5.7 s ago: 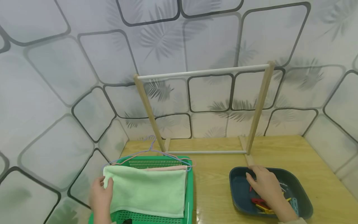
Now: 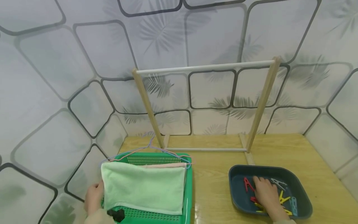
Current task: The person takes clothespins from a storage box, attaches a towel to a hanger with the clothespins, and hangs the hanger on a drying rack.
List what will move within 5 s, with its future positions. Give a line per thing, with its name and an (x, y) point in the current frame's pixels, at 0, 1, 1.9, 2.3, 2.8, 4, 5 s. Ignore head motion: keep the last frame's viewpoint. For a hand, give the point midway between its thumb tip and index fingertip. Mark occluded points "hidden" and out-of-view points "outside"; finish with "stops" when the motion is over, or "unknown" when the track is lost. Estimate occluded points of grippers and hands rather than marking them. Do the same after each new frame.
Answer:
right hand: (253, 184) (259, 178) (262, 188) (260, 190) stops

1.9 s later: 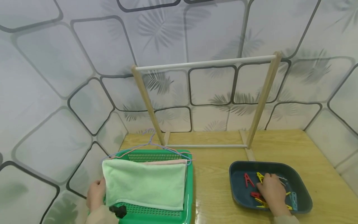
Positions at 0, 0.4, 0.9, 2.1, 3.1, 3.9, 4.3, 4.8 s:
blue wire hanger: (150, 144) (150, 144) (150, 144) (150, 144) (150, 144) (142, 142) (139, 140) (131, 135)

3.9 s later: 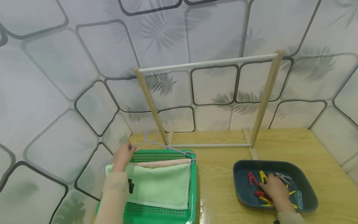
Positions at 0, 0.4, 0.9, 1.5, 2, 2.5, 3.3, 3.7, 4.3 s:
light green towel: (152, 185) (152, 185) (151, 177) (160, 160) (177, 142) (194, 138) (198, 144) (202, 148) (202, 147)
blue wire hanger: (147, 142) (144, 140) (135, 136) (144, 122) (154, 104) (175, 97) (191, 105) (192, 106) (193, 107)
yellow clothespin: (263, 177) (263, 177) (263, 177) (270, 169) (273, 159) (274, 148) (264, 124) (265, 122) (261, 126)
left hand: (135, 148) (132, 144) (124, 140) (130, 128) (141, 116) (160, 110) (174, 115) stops
right hand: (263, 183) (263, 183) (264, 183) (271, 173) (274, 160) (275, 148) (269, 125) (270, 125) (263, 125)

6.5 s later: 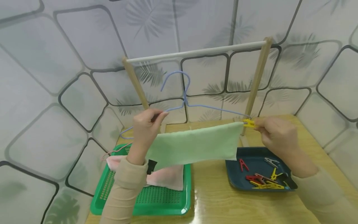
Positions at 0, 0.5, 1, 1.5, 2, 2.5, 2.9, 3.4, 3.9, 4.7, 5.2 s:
light green towel: (192, 144) (195, 141) (199, 140) (198, 141) (198, 141) (200, 140) (202, 144) (203, 150) (205, 151) (208, 148) (213, 146)
blue wire hanger: (185, 105) (188, 106) (196, 111) (198, 113) (196, 111) (196, 109) (198, 110) (199, 112) (201, 111) (198, 108) (205, 104)
yellow clothespin: (250, 124) (250, 122) (250, 121) (249, 122) (248, 122) (251, 120) (253, 122) (254, 132) hidden hidden hidden
left hand: (165, 115) (167, 117) (171, 120) (172, 122) (172, 121) (173, 120) (176, 120) (178, 120) (180, 120) (173, 121) (161, 132)
right hand: (256, 123) (255, 121) (255, 121) (255, 124) (251, 122) (252, 121) (254, 123) (254, 121) (241, 120) (237, 114) (244, 111)

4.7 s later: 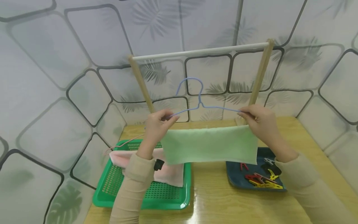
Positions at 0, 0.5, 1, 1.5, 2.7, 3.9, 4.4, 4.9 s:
light green towel: (210, 145) (214, 143) (214, 144) (214, 143) (211, 144) hidden (155, 159) (139, 174)
blue wire hanger: (201, 106) (208, 102) (209, 103) (210, 103) (203, 108) hidden (126, 126) (122, 144)
yellow clothespin: hidden hidden hidden hidden hidden hidden (197, 140) (184, 163)
left hand: (176, 117) (164, 128) (163, 130) (162, 131) (192, 113) unknown
right hand: (238, 113) (246, 110) (247, 110) (248, 110) (240, 114) (248, 125) (248, 136) (247, 142)

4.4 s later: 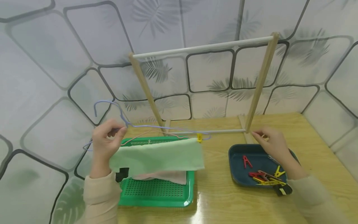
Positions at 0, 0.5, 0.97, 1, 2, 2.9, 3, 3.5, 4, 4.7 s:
light green towel: (158, 157) (141, 172) (150, 169) (150, 169) (153, 168) stops
blue wire hanger: (128, 124) (124, 142) (137, 137) (137, 137) (143, 128) (145, 136) stops
yellow clothespin: (200, 138) (186, 161) (190, 149) (190, 148) (188, 140) stops
left hand: (123, 130) (120, 146) (133, 141) (134, 140) (140, 131) (140, 141) (139, 141) (122, 146) (113, 153) (113, 155)
right hand: (252, 133) (251, 139) (255, 145) (256, 145) (263, 151) (260, 154) (260, 154) (259, 155) (259, 158) (256, 171)

